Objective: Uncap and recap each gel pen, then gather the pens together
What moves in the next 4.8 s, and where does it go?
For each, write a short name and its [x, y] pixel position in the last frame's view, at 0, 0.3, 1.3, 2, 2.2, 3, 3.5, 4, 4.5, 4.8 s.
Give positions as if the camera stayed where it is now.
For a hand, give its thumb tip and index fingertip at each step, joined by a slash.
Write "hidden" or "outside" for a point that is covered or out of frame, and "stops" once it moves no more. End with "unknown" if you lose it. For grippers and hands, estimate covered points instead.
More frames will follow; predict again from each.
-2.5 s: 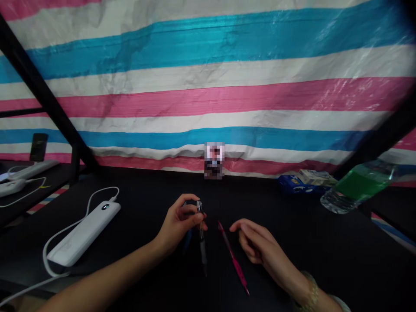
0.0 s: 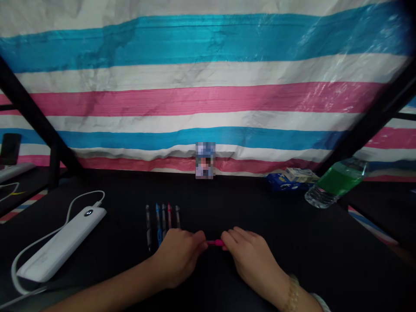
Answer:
pink gel pen: [212, 243] [211, 233] [211, 234] [216, 227] [218, 227] [223, 224] [218, 228] [210, 230] stops
left hand: [203, 242]/[199, 251] [202, 233]/[200, 241] [201, 234]/[202, 233] [195, 229]/[196, 228] [193, 228]/[194, 228] [189, 225]/[191, 226] [193, 231]/[195, 230] [199, 233]/[201, 230] stops
right hand: [230, 242]/[225, 248] [226, 235]/[223, 235] [223, 230]/[229, 242] [235, 228]/[236, 228] [239, 228]/[239, 227] [244, 226]/[246, 225] [241, 227]/[242, 226] [227, 230]/[228, 235] [228, 227]/[229, 239] [228, 226]/[230, 241]

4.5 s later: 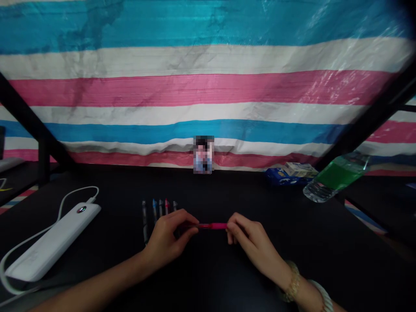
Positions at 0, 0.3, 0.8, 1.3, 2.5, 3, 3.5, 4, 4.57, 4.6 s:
pink gel pen: [207, 226] [208, 225] [207, 229] [210, 233] [200, 235] [194, 234] [196, 246] [198, 242] stops
left hand: [196, 226]/[198, 225] [195, 226]/[198, 224] [194, 228]/[198, 227] [189, 226]/[197, 232] [193, 216]/[188, 194] [195, 216]/[190, 197] [200, 223]/[194, 206] [197, 220]/[190, 204] stops
right hand: [227, 222]/[228, 235] [227, 221]/[229, 237] [227, 227]/[232, 242] [222, 225]/[236, 248] [224, 223]/[219, 250] [225, 222]/[219, 242] [224, 223]/[219, 243] [225, 224]/[219, 242] [227, 220]/[221, 238] [228, 219]/[222, 237]

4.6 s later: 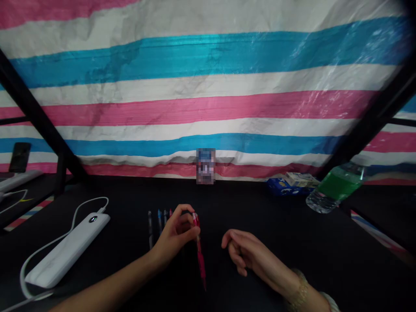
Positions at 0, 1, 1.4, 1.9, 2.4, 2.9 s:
pink gel pen: [199, 250] [182, 227] [198, 229] [211, 235] [213, 239] [214, 246]
black gel pen with grey grip: hidden [178, 248] [197, 254] [219, 269] [208, 254] [209, 256]
dark grey gel pen: [150, 231] hidden hidden hidden [187, 252] [186, 248]
blue gel pen: [160, 224] [160, 251] [180, 245] [190, 243] [193, 248] [193, 246]
clear black gel pen: [166, 218] [165, 251] [174, 250] [185, 249] [198, 248] [199, 249]
red-topped gel pen: [171, 213] [170, 246] [179, 246] [190, 246] [204, 246] [206, 250]
left hand: [200, 228]/[194, 213] [165, 279]/[184, 227] [199, 287]/[208, 237] [226, 305]/[221, 244] [215, 301]/[225, 275] [217, 311]/[227, 259]
right hand: [229, 229]/[224, 247] [230, 225]/[227, 240] [231, 223]/[227, 237] [235, 218]/[233, 231] stops

